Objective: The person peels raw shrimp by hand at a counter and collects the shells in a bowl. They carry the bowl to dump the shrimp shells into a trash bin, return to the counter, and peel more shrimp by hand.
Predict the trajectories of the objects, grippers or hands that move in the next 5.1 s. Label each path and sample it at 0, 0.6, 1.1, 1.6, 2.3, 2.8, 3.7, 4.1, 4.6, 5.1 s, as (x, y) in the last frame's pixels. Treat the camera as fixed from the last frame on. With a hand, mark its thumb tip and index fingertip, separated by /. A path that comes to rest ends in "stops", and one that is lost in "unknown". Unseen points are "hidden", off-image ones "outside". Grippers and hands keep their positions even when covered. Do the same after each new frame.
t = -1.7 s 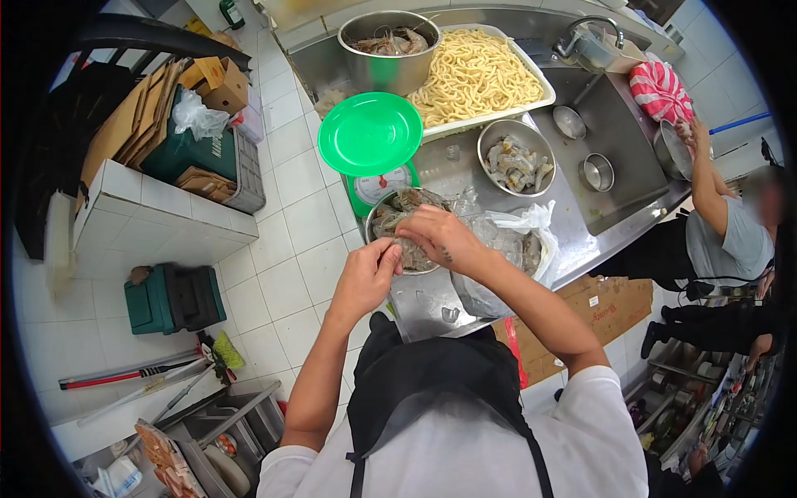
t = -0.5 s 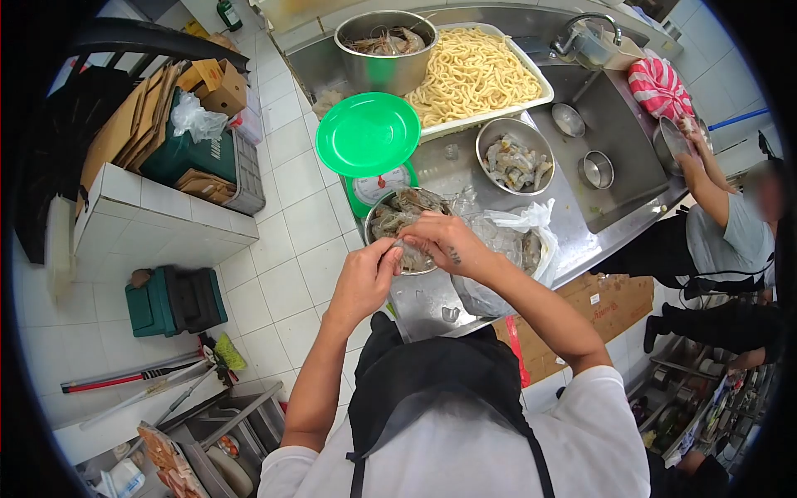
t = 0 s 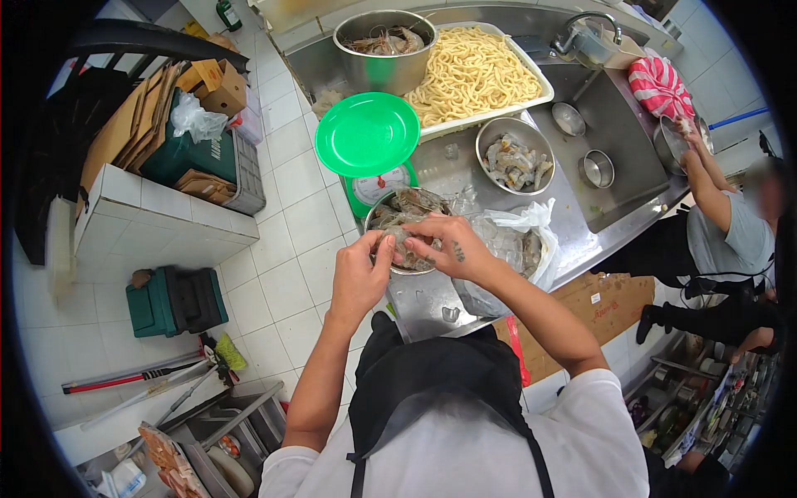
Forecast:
raw grey shrimp: (397, 238) (405, 240) (401, 236) (403, 238) (402, 232) (404, 228) (386, 211) (372, 208) (367, 206) (391, 229)
left hand: (393, 235)/(397, 240) (395, 236)/(401, 239) (391, 232)/(397, 237) (396, 235)/(400, 237) (402, 231)/(394, 227) (410, 231)/(398, 228) (374, 221)/(370, 211) (358, 219)/(357, 211) (350, 215)/(349, 200) (380, 232)/(385, 229)
right hand: (414, 239)/(409, 226) (419, 227)/(411, 231) (420, 239)/(411, 228) (419, 242)/(408, 220) (414, 233)/(408, 219) (417, 221)/(412, 215) (416, 207)/(426, 196) (416, 215)/(409, 196) (399, 201)/(394, 182) (416, 222)/(414, 220)

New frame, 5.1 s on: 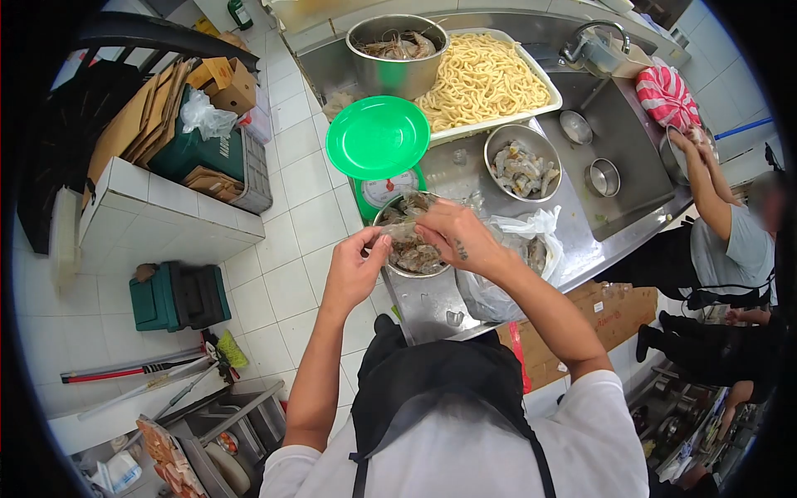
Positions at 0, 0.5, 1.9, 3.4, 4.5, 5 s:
raw grey shrimp: hidden hidden (546, 249) (393, 236) (386, 229) (393, 235)
left hand: (388, 234)/(393, 232) (376, 234)/(381, 235) (436, 257)/(432, 246) (383, 232)/(392, 242) (383, 230)/(392, 234) (395, 234)/(401, 244)
right hand: (424, 226)/(422, 223) (424, 224)/(420, 212) (533, 253)/(541, 245) (408, 230)/(407, 213) (405, 231)/(397, 215) (411, 235)/(401, 223)

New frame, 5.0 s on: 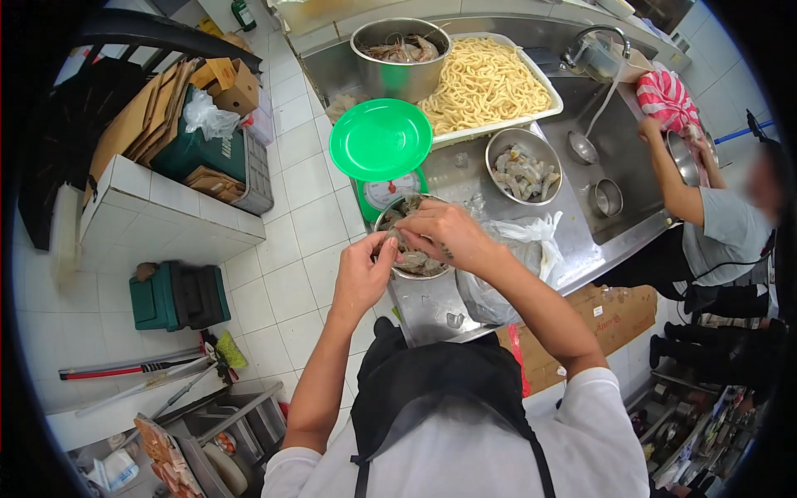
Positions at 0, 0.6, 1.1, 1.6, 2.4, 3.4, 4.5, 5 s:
raw grey shrimp: (395, 235) (399, 240) (400, 238) (408, 244) (410, 236) (387, 222) (499, 170) (404, 215)
left hand: (397, 235)/(403, 245) (399, 238)/(405, 248) (400, 237)/(406, 245) (399, 238)/(406, 247) (405, 229)/(395, 224) (386, 222)/(382, 214) (384, 227)/(383, 222) (411, 211)/(405, 203)
right hand: (413, 236)/(403, 223) (415, 243)/(404, 228) (416, 244)/(405, 226) (423, 233)/(413, 224) (422, 229)/(420, 221) (417, 216)/(420, 209) (514, 179)/(511, 173) (561, 161)/(560, 159)

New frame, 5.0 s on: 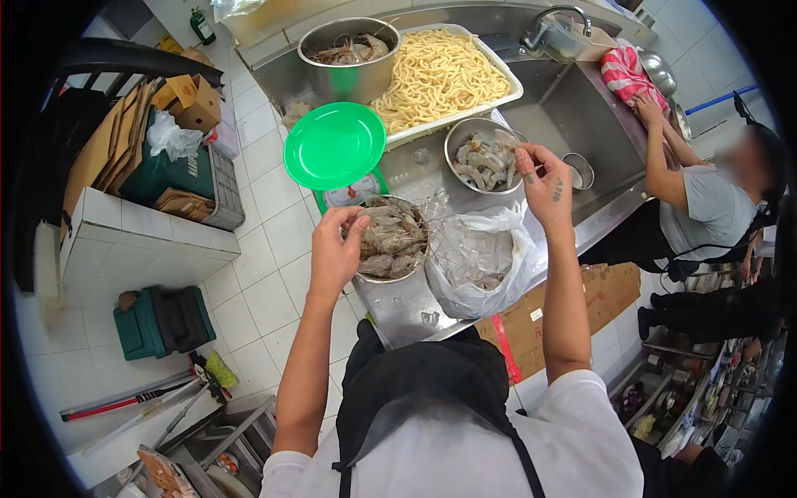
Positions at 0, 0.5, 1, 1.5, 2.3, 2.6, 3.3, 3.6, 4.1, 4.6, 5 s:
raw grey shrimp: (362, 220) (347, 197) (452, 192) hidden hidden hidden hidden hidden hidden hidden hidden
raw grey shrimp: hidden hidden hidden hidden (507, 267) (491, 227) (372, 238) (379, 246) (416, 226) (405, 229) (406, 226)
left hand: (368, 216)/(363, 208) (339, 204)/(337, 199) (409, 226)/(399, 209) (368, 251)/(366, 243) (372, 260)/(369, 251) (416, 254)/(409, 232) (370, 240)/(367, 247) (369, 243)/(375, 260) (341, 239)/(352, 254) (367, 241)/(355, 230) (383, 240)/(379, 221)
right hand: (521, 148)/(519, 145) (422, 210)/(418, 189) (467, 190)/(464, 173) (494, 264)/(503, 250) (512, 274)/(510, 258) (499, 231)/(503, 217) (382, 236)/(388, 231) (391, 246)/(390, 232) (437, 225)/(425, 213) (411, 233)/(421, 229) (413, 224)/(422, 225)

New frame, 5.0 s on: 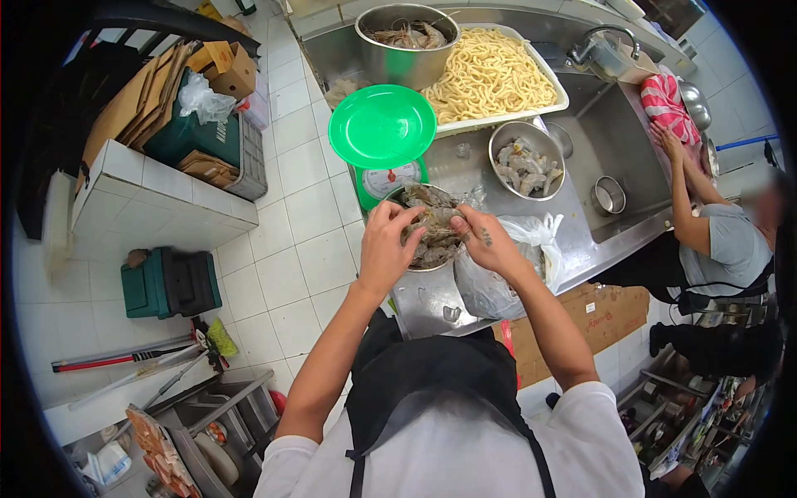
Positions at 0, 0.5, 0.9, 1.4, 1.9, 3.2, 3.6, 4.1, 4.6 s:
raw grey shrimp: (446, 217) (455, 212) (478, 207) (427, 228) (422, 215) (425, 210) (430, 213) stops
left hand: (423, 228)/(422, 208) (425, 214)/(423, 206) (414, 230)/(413, 197) (434, 231)/(431, 221) (424, 231)/(424, 211) (421, 234)/(422, 218) (427, 237)/(431, 224) (421, 240)/(424, 217) (423, 239)/(429, 218)
right hand: (455, 217)/(462, 218) (466, 210)/(473, 217) (482, 201)/(482, 217) (439, 220)/(421, 231) (431, 215)/(431, 213) (438, 210)/(437, 212) (442, 210)/(441, 216) (435, 215)/(434, 202) (437, 220)/(435, 204)

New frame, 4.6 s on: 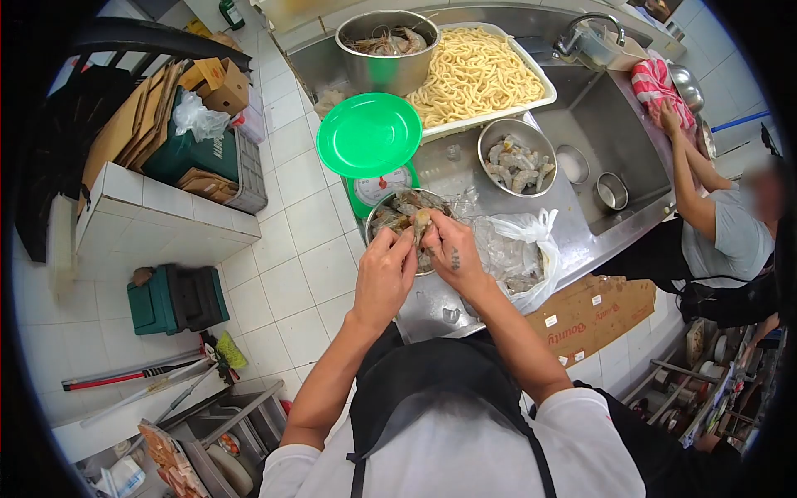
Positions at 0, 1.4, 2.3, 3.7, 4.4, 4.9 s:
raw grey shrimp: (420, 223) (418, 229) (420, 226) (367, 218) (376, 219) (381, 219)
left hand: (413, 244)/(418, 223) (412, 242)/(415, 237) (414, 239)/(412, 230) (376, 219)/(378, 212) (374, 210)/(372, 202) (374, 206)/(382, 199)
right hand: (427, 224)/(424, 209) (430, 223)/(427, 227) (435, 212)/(432, 219) (434, 207)/(438, 205) (404, 224)/(401, 221) (401, 236)/(408, 239)

